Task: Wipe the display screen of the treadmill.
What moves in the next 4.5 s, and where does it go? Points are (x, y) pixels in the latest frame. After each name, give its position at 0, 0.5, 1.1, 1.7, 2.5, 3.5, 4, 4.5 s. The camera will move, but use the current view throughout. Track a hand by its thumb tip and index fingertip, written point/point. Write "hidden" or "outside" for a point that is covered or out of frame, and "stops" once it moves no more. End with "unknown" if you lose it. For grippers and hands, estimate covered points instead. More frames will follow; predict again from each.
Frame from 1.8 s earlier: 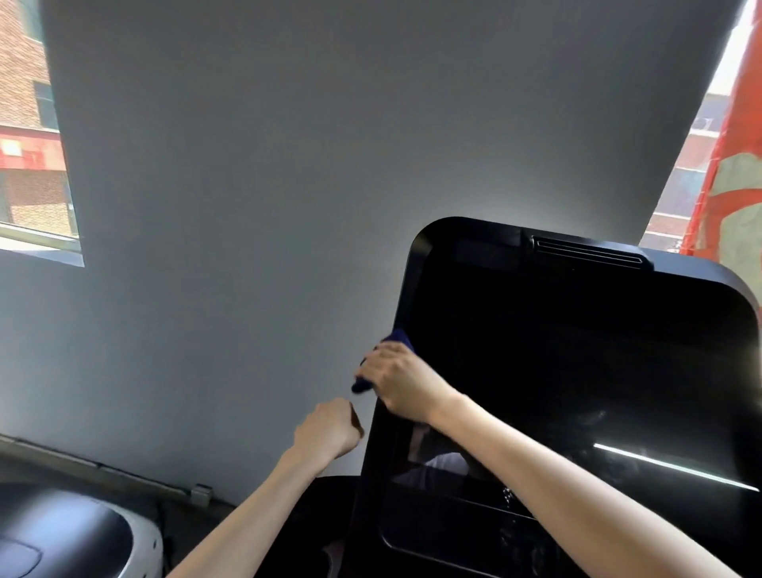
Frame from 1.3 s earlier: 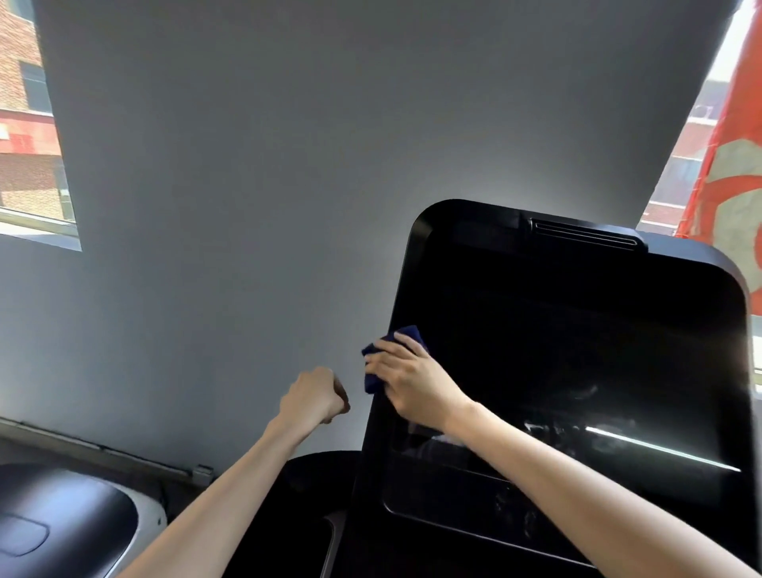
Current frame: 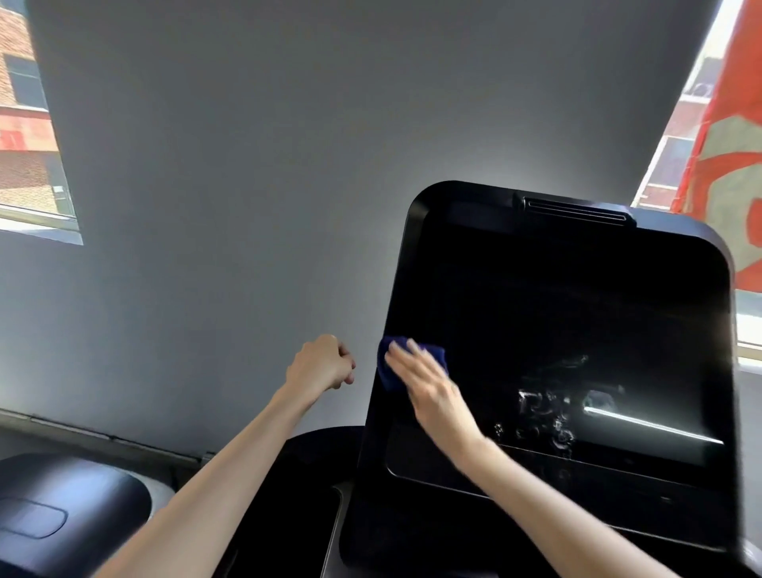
dark blue cleaning cloth: (407, 361) (414, 277) (397, 438) (460, 328) (442, 473) (580, 264) (675, 273) (657, 213)
left hand: (343, 359)/(353, 367) (335, 387)/(354, 387) (347, 395)/(366, 399) (374, 375)/(394, 352) (401, 375)/(406, 379) (483, 346)/(462, 307) (565, 284)/(580, 238) (579, 265)/(586, 226)
right hand: (414, 385)/(391, 352) (420, 291)/(403, 264) (408, 457)/(378, 434) (470, 353)/(443, 324) (450, 504)/(415, 465) (586, 284)/(584, 243) (693, 288)/(690, 252) (671, 214)/(661, 198)

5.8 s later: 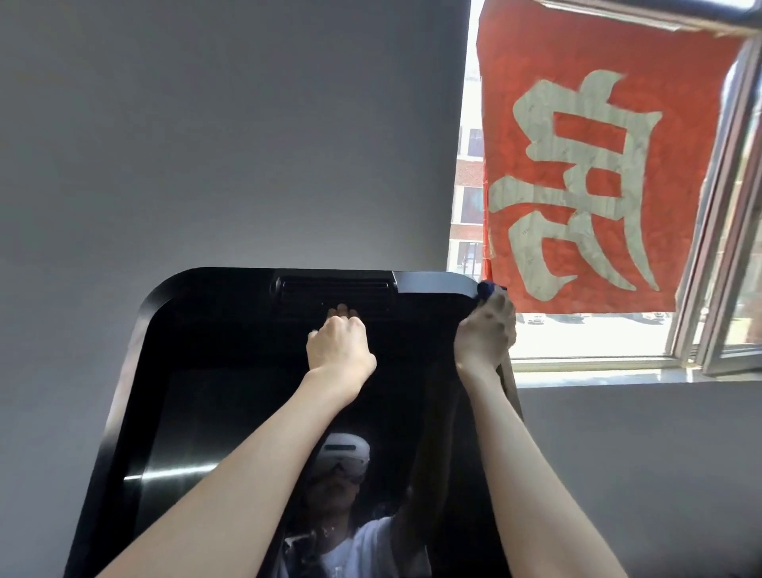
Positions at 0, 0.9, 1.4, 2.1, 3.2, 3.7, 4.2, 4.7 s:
dark blue cleaning cloth: (487, 293) (434, 281) (426, 293) (446, 279) (492, 321) (484, 316) (481, 307) (448, 306)
left hand: (353, 349)/(353, 331) (354, 346)/(353, 331) (348, 349)/(352, 333) (349, 346)/(352, 333) (352, 352)/(351, 306) (354, 356)/(350, 328) (353, 355)/(350, 340) (336, 351)/(350, 306)
right hand: (484, 305)/(495, 289) (440, 305)/(439, 266) (439, 330)/(432, 278) (446, 292)/(442, 270) (485, 347)/(507, 316) (465, 330)/(482, 300) (479, 322)/(491, 287) (445, 322)/(434, 293)

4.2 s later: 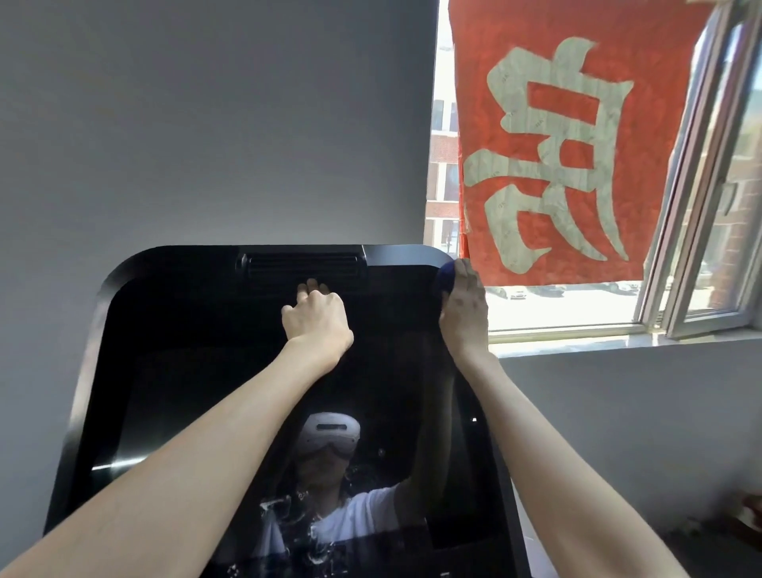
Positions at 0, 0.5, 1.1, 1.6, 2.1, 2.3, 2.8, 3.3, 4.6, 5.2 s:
dark blue cleaning cloth: (450, 278) (416, 277) (362, 321) (362, 312) (219, 318) (188, 320) (308, 331) (394, 394) (349, 339) (241, 417)
left hand: (324, 328)/(321, 314) (306, 325)/(320, 280) (241, 360)/(265, 317) (196, 370)/(219, 324) (131, 367)/(160, 331) (113, 383)/(143, 363) (151, 416)/(194, 383) (206, 423)/(221, 400) (200, 418)/(224, 387) (127, 445)/(153, 380)
right hand: (448, 292)/(459, 258) (413, 293)/(402, 264) (375, 336)/(369, 306) (367, 338)/(364, 301) (229, 337)/(208, 301) (191, 340)/(162, 300) (323, 355)/(300, 318) (401, 421)/(379, 384) (356, 360)/(336, 324) (259, 449)/(213, 426)

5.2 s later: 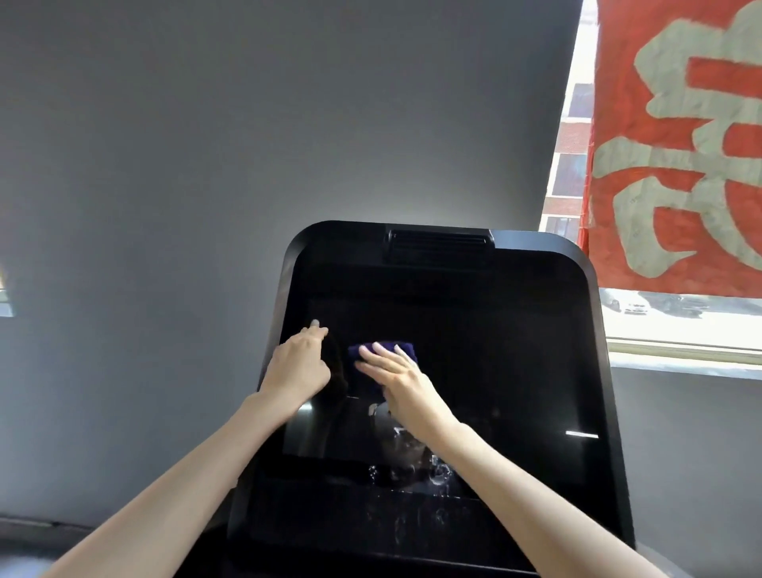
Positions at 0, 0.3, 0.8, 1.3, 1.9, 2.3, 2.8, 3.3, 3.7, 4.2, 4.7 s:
dark blue cleaning cloth: (381, 360) (393, 296) (349, 282) (322, 291) (309, 371) (318, 423) (326, 463) (334, 311) (367, 402) (392, 463) (425, 290)
left hand: (307, 362)/(322, 320) (272, 379)/(283, 335) (267, 383)/(288, 341) (263, 387)/(289, 389) (241, 423)/(273, 421) (240, 445)/(270, 408) (265, 444)/(273, 428) (263, 449)/(271, 419) (304, 448)/(287, 399) (320, 438)/(330, 398) (313, 432)/(330, 415)
right hand: (392, 388)/(361, 362) (402, 313)/(388, 283) (358, 297)/(343, 269) (328, 302)/(310, 276) (317, 391)/(290, 366) (321, 438)/(298, 428) (333, 495)/(298, 478) (343, 325)/(323, 300) (378, 421)/(350, 397) (401, 501)/(370, 473) (437, 303)/(424, 277)

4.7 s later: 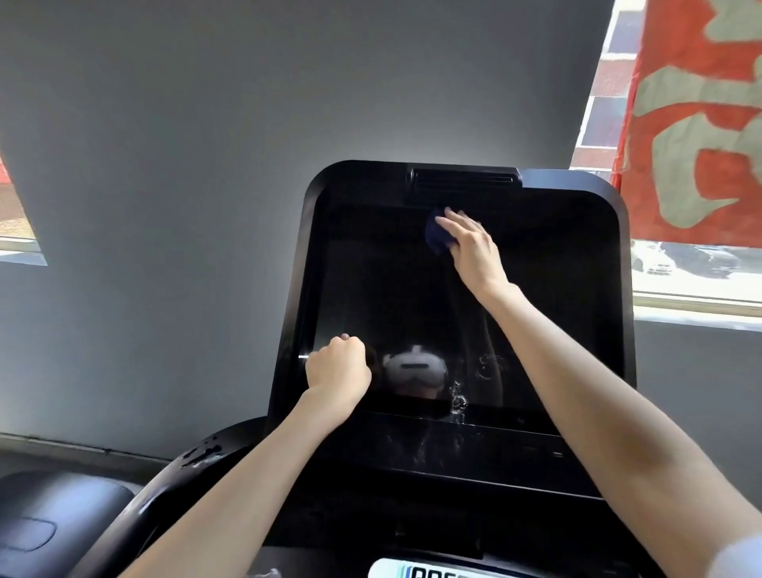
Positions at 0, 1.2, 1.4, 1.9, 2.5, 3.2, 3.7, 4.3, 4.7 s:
dark blue cleaning cloth: (446, 231) (506, 429) (522, 337) (534, 357) (566, 233) (576, 385) (570, 251) (579, 445) (568, 438)
left hand: (337, 363)/(352, 349) (415, 358)/(439, 325) (424, 356)/(449, 321) (430, 360)/(456, 327) (452, 352)/(480, 323) (457, 366)/(482, 339) (452, 360)/(478, 331) (419, 411)/(450, 372) (391, 427)/(427, 382)
right hand: (459, 244)/(446, 217) (513, 462)/(480, 428) (537, 357)/(507, 326) (549, 390)/(521, 349) (588, 242)/(558, 217) (599, 416)/(567, 371) (582, 264)/(567, 236) (561, 474)/(587, 445) (564, 469)/(582, 435)

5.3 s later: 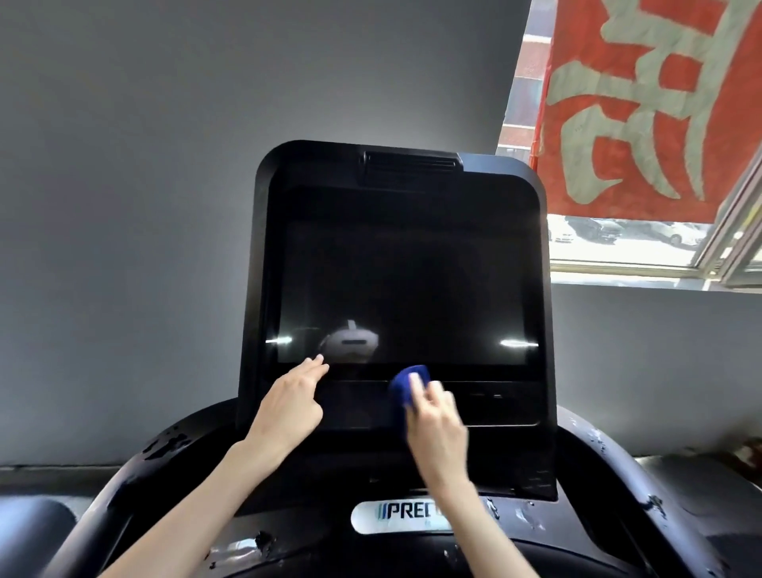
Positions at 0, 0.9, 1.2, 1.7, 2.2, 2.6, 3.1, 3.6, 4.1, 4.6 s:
dark blue cleaning cloth: (410, 385) (359, 380) (251, 399) (232, 361) (270, 375) (272, 417) (255, 307) (288, 415) (328, 392) (433, 393)
left hand: (294, 395)/(324, 347) (207, 430)/(235, 367) (178, 424)/(203, 358) (148, 428)/(173, 361) (156, 446)/(186, 378) (194, 433)/(223, 369) (203, 428)/(235, 373) (226, 430)/(246, 370) (279, 428)/(300, 370) (284, 433)/(307, 374)
right hand: (407, 415)/(416, 383) (342, 406)/(367, 378) (251, 432)/(255, 384) (240, 380)/(231, 369) (286, 400)/(269, 361) (284, 446)/(266, 412) (264, 323)/(256, 291) (308, 447)/(287, 407) (331, 413)/(330, 374) (429, 413)/(433, 383)

